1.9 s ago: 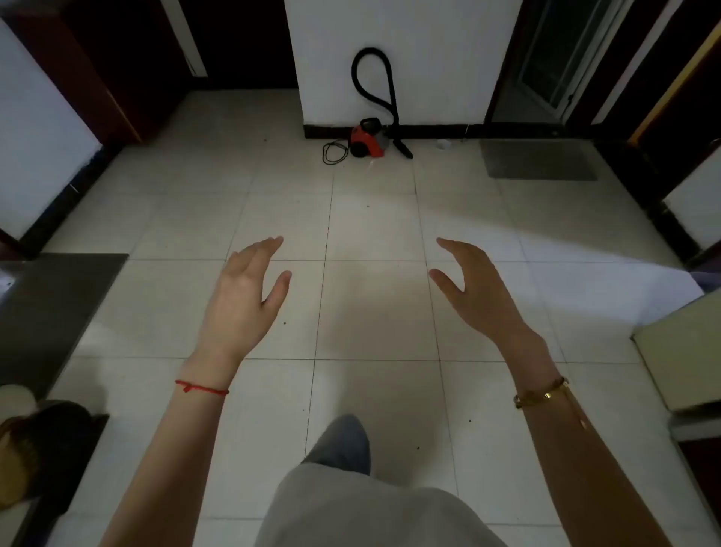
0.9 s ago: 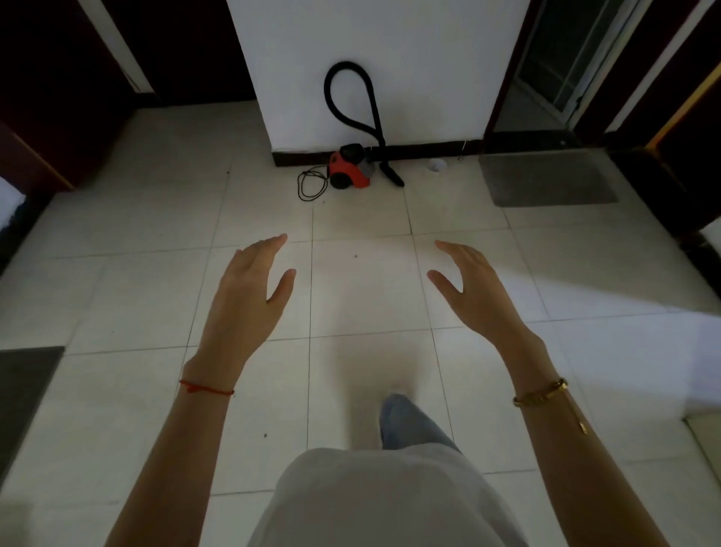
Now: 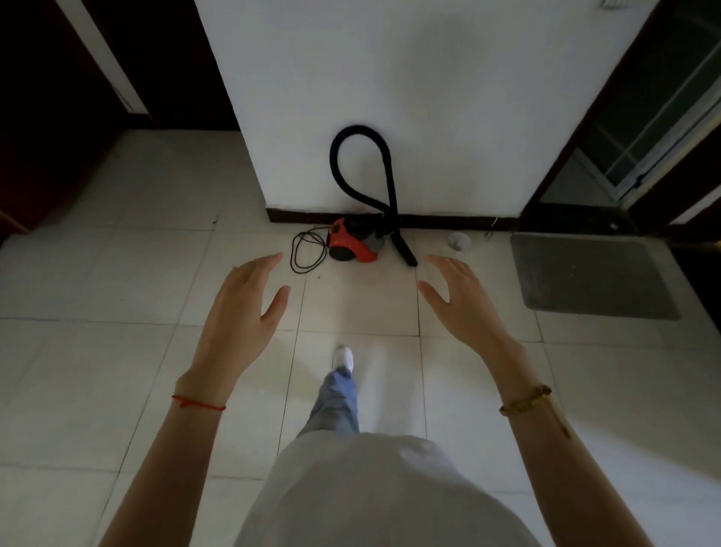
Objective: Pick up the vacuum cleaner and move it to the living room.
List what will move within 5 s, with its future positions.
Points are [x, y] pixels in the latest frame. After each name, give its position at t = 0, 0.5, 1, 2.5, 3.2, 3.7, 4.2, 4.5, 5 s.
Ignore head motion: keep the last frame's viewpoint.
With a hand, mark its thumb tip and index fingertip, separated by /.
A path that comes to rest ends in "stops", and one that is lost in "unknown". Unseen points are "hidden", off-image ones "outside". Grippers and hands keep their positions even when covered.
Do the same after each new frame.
black power cord with plug: [309, 249] [309, 249] [309, 249] [309, 249] [309, 249] [307, 252] [309, 252] [311, 242] [329, 206]
left hand: [285, 289]/[279, 255] [296, 133]/[292, 115] [313, 99]/[309, 85] [312, 224]/[310, 218] [297, 248]/[291, 244] [291, 257]/[287, 255] [297, 253]/[288, 255] [303, 234]/[306, 234] [331, 211]/[333, 209]
right hand: [420, 281]/[427, 254] [381, 142]/[387, 128] [384, 113]/[388, 105] [352, 194]/[354, 186] [330, 214]/[328, 205] [327, 219]/[325, 212] [332, 219]/[331, 212] [333, 217]/[331, 211] [341, 205]/[340, 198]

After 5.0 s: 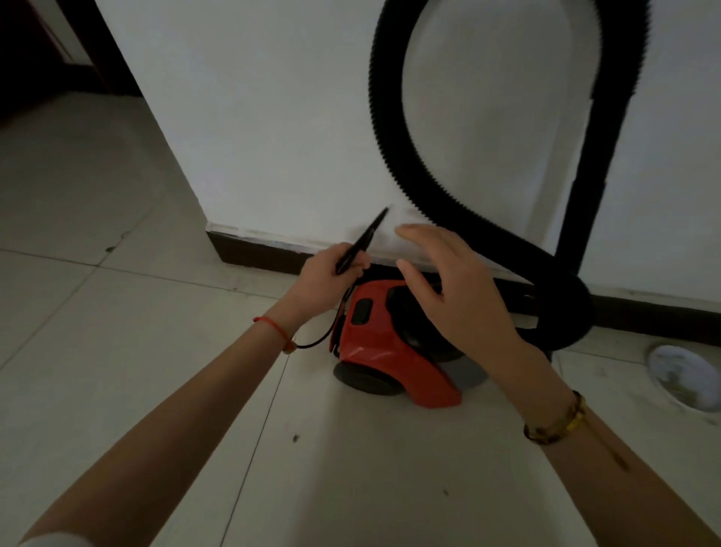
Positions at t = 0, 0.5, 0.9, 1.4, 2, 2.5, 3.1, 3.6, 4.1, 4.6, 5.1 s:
red and black vacuum cleaner: [400, 342] [400, 342] [411, 345] [410, 348] [408, 355] [438, 345] hidden hidden hidden hidden hidden
black vacuum hose with wand: [392, 130] [392, 130] [392, 130] outside outside hidden hidden hidden hidden hidden hidden
black power cord with plug: [355, 250] [424, 259] [436, 264] [455, 263] [459, 238] hidden hidden hidden hidden hidden hidden
left hand: [357, 268]/[365, 262] [438, 325]/[441, 284] [441, 313]/[447, 280] [451, 307]/[451, 277] [459, 300]/[458, 267] unknown
right hand: [405, 258]/[402, 229] [482, 252]/[548, 187] [506, 255]/[613, 189] [554, 225]/[575, 203] [597, 182]/[615, 155] unknown

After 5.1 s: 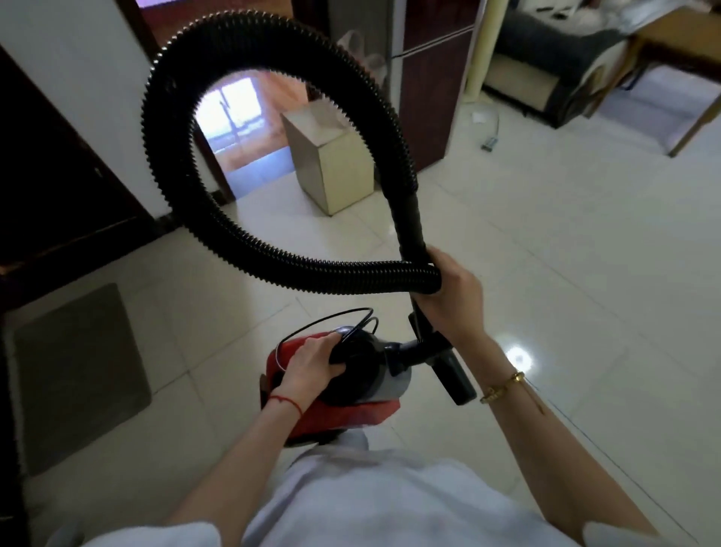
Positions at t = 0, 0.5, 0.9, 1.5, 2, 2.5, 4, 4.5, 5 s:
red and black vacuum cleaner: [338, 383] [400, 304] [446, 248] [513, 197] [554, 162] [574, 125] [577, 88] [562, 107] [536, 141]
black vacuum hose with wand: [254, 41] outside outside outside outside outside outside outside [574, 22]
black power cord with plug: [341, 316] [435, 225] [499, 164] [579, 113] [623, 79] [639, 44] [619, 17] [595, 45] [561, 93]
left hand: [343, 364]/[346, 337] [427, 258]/[430, 249] [482, 193]/[486, 187] [561, 134]/[564, 129] [606, 93]/[608, 90] [627, 59]/[630, 56] [621, 28]/[622, 26] [598, 53]/[595, 53] [564, 101]/[561, 99]
right hand: [411, 275]/[412, 253] [510, 190]/[518, 171] [576, 132]/[587, 115] [660, 74]/[671, 59] [700, 40]/[712, 26] [707, 6]/outside outside [638, 17]/[638, 12] [596, 73]/[598, 66]

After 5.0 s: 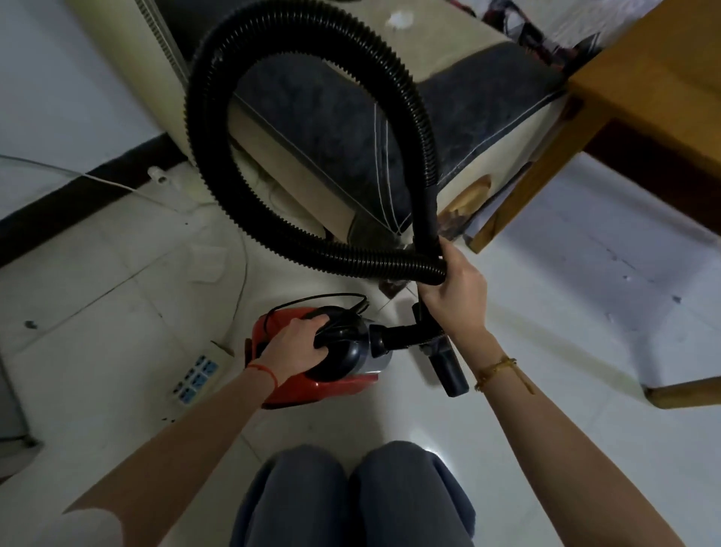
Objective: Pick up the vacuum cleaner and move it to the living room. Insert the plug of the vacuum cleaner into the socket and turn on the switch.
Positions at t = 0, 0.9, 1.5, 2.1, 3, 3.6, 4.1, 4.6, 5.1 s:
red and black vacuum cleaner: [321, 359] [329, 338] [316, 333] [316, 333] [316, 333] [313, 338] [315, 332] [328, 347] [337, 362]
black vacuum hose with wand: [299, 28] [272, 215] [339, 261] stops
black power cord with plug: [327, 299] [340, 300] [288, 298] [234, 325] [245, 307] [282, 284] [263, 300] [264, 306] [272, 315]
left hand: [326, 346]/[328, 320] [337, 309]/[332, 321] [278, 303]/[284, 307] [226, 325]/[237, 331] [229, 321]/[241, 328] [294, 337]/[282, 322] [295, 327]/[291, 321] [309, 355]/[303, 355] [320, 366]/[314, 362]
right hand: [420, 274]/[431, 237] [385, 269]/[408, 248] [348, 298]/[377, 244] [287, 307]/[285, 300] [287, 279]/[288, 281] [299, 275]/[302, 280] [303, 267]/[306, 274] [307, 254]/[304, 256] [310, 271]/[305, 271]

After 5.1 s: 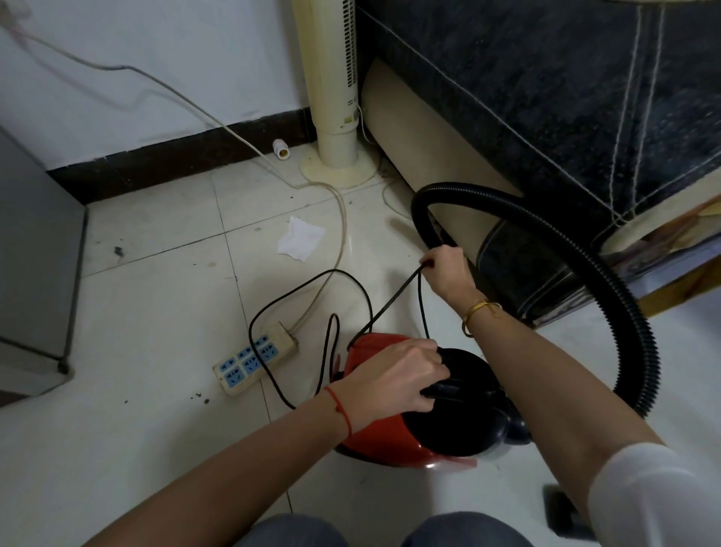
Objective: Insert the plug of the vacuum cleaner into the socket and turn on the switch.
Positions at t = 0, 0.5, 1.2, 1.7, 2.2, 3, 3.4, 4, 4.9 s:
red and black vacuum cleaner: [422, 404] [422, 408] [427, 395] [411, 395] stops
black power cord with plug: [366, 310] [368, 303] [349, 279] [346, 261] [323, 328] [267, 355] [271, 371] [274, 378] [290, 323]
left hand: [435, 393]/[428, 383] [431, 394]/[425, 384] [448, 373]/[431, 349] [338, 266]/[328, 273] [304, 375]/[292, 386] [213, 401]/[204, 390] [224, 392]/[202, 362] [230, 387]/[212, 363] [230, 355]/[232, 329]
right hand: [431, 267]/[424, 267] [411, 233]/[405, 228] [396, 230]/[393, 233] [362, 244]/[356, 252] [319, 277]/[325, 275] [233, 312]/[236, 316] [230, 343]/[233, 347] [219, 354]/[220, 355] [236, 313]/[235, 294]

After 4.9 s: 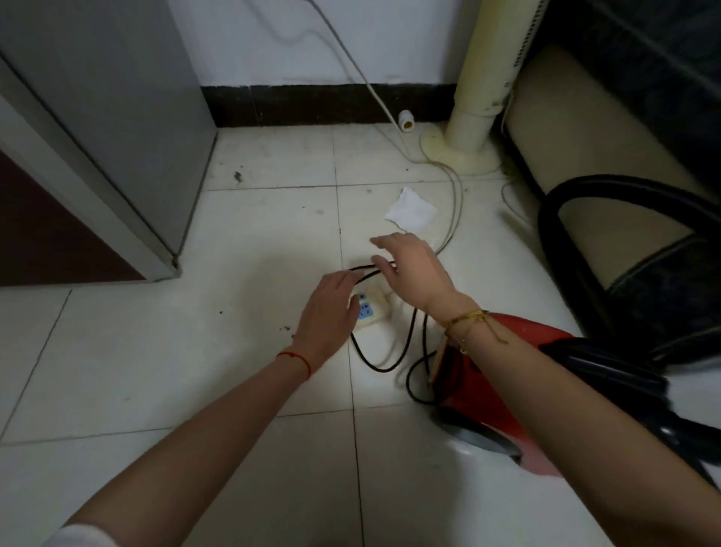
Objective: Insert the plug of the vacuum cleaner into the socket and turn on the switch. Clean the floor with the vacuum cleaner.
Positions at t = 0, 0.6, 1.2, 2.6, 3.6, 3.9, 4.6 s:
black vacuum hose with wand: [642, 189] [642, 189] [642, 189] outside outside outside hidden
left hand: [352, 296]/[360, 272] [476, 368]/[491, 343] [467, 380]/[483, 364] outside outside outside unknown
right hand: [376, 255]/[374, 238] [562, 286]/[569, 260] [624, 302]/[625, 278] outside outside outside unknown

